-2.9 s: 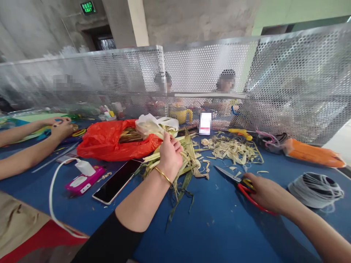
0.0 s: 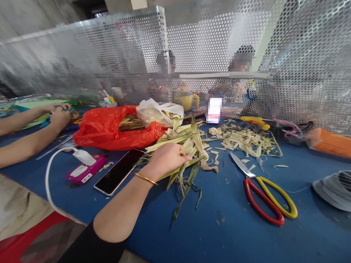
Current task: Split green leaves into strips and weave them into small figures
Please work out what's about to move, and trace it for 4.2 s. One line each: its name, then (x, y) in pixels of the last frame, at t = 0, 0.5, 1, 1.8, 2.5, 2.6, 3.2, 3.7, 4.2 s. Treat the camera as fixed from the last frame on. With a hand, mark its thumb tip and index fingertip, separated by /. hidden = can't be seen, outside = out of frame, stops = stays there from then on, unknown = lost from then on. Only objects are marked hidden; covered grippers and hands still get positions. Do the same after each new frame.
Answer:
bunch of folded green leaves: (184, 167) (179, 165) (193, 173) (184, 159) (165, 140) (170, 142) (191, 154) (197, 162) (195, 160)
wide pale husk leaf: (205, 159) (205, 159) (205, 159) (205, 154) (185, 141) (191, 145) (208, 169) (210, 181) (211, 174)
left hand: (191, 159)/(179, 159) (177, 154)/(175, 155) (194, 176)/(193, 177) (208, 153)/(201, 158) (183, 137)/(172, 142) (191, 141)/(178, 146) (212, 161)/(211, 165) (217, 171)/(218, 175) (213, 168)/(213, 172)

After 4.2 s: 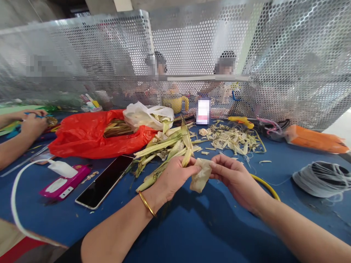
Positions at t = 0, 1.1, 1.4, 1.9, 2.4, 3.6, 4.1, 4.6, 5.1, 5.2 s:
bunch of folded green leaves: (185, 162) (192, 169) (193, 170) (182, 159) (185, 162) (189, 162) (173, 155) (172, 149) (170, 141) (170, 139)
wide pale husk leaf: (201, 175) (221, 157) (224, 155) (219, 165) (204, 187) (202, 188) (190, 171) hidden hidden hidden
thin pale husk strip: hidden hidden hidden hidden hidden hidden (208, 176) (235, 173) (261, 170) (256, 171)
left hand: (203, 169)/(203, 173) (211, 183)/(207, 188) (210, 181)/(209, 190) (201, 154)/(203, 163) (205, 168)/(205, 171) (209, 166)/(206, 175) (191, 149)/(184, 158) unknown
right hand: (210, 164)/(213, 169) (228, 146)/(234, 151) (236, 141)/(242, 146) (220, 154)/(228, 159) (205, 167)/(210, 170) (206, 167)/(212, 172) (227, 181)/(225, 187) unknown

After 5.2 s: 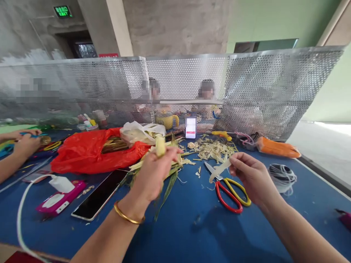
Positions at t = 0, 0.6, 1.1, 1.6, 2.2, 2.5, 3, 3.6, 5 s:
bunch of folded green leaves: (160, 150) (200, 177) (196, 177) (196, 174) (200, 175) (187, 169) (184, 167) (188, 170) (192, 171)
thin pale husk strip: (220, 169) (221, 174) (219, 174) (216, 177) (218, 175) (210, 171) (209, 166) hidden hidden
left hand: (179, 148)/(179, 153) (219, 184)/(215, 190) (214, 181)/(211, 185) (213, 180)/(210, 184) (215, 182)/(210, 188) (202, 170)/(198, 175) (199, 164)/(196, 168) (199, 167)/(203, 172) (205, 162)/(206, 165)
right hand: (230, 159)/(232, 163) (224, 163)/(225, 164) (226, 168)/(222, 163) (224, 170)/(223, 174) (225, 161)/(228, 166) (228, 162)/(230, 168) (221, 155)/(221, 160) (239, 150)/(237, 151) (204, 180)/(206, 191)

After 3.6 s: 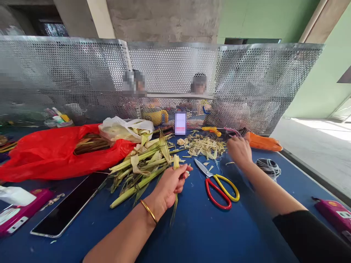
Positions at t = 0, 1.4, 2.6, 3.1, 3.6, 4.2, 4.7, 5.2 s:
bunch of folded green leaves: (176, 169) (179, 171) (176, 186) (185, 178) (193, 181) (185, 173) (179, 166) (173, 161)
left hand: (188, 165)/(192, 170) (193, 161)/(195, 163) (165, 143)/(165, 163) (185, 154)/(190, 183) (197, 164)/(196, 189) (199, 169)/(200, 179) (192, 162)/(195, 172) (186, 156)/(190, 164)
right hand: (228, 145)/(226, 146) (193, 179)/(195, 191) (187, 204)/(193, 216) (201, 170)/(202, 172) (203, 170)/(204, 175) (207, 166)/(207, 171) (215, 182)/(211, 174) (203, 190)/(201, 164)

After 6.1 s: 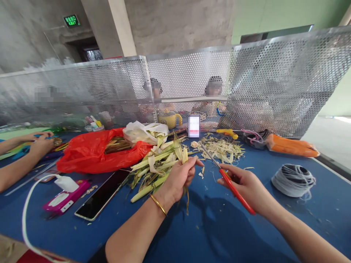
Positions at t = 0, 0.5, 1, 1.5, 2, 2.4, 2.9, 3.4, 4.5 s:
red and yellow handled scissors: (228, 179) (229, 199) stops
bunch of folded green leaves: (185, 162) (202, 179) (211, 186) (213, 189) (214, 188) (214, 189) (215, 191) (215, 195) (226, 176)
left hand: (198, 157)/(201, 167) (216, 175)/(217, 192) (224, 184)/(224, 202) (225, 186)/(217, 204) (222, 182)/(219, 204) (221, 182)/(221, 207) (223, 184)/(223, 210) (228, 190)/(223, 213) (219, 184)/(213, 195)
right hand: (217, 181)/(215, 170) (221, 182)/(218, 179) (220, 177)/(225, 185) (220, 178)/(221, 177) (219, 177)/(224, 184) (220, 177)/(224, 182) (221, 180)/(214, 169) (221, 184)/(219, 186) (241, 158)/(240, 163)

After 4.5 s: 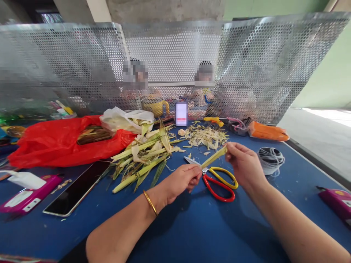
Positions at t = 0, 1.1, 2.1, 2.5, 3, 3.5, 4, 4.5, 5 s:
red and yellow handled scissors: (214, 178) (214, 178) (214, 178) (214, 178) (214, 178) (205, 180) (196, 187) stops
bunch of folded green leaves: (211, 160) (187, 166) (202, 166) (202, 170) (198, 161) (175, 176) (179, 184) (181, 184) (187, 191)
thin grey string: hidden hidden (240, 168) (240, 168) (240, 168) (240, 168) (224, 163) (219, 157) (227, 173)
left hand: (204, 168)/(198, 179) (190, 159)/(194, 161) (200, 171)/(198, 184) (201, 165)/(205, 179) (198, 162)/(200, 173) (187, 153)/(189, 158) (192, 161)/(192, 165) (193, 164)/(194, 168) (204, 175)/(201, 181)
right hand: (225, 143)/(225, 148) (198, 190)/(192, 186) (196, 167)/(192, 164) (202, 160)/(204, 169) (209, 156)/(208, 158) (214, 185)/(212, 181) (233, 169)/(230, 169) (227, 163)/(224, 165) (194, 199)/(193, 206)

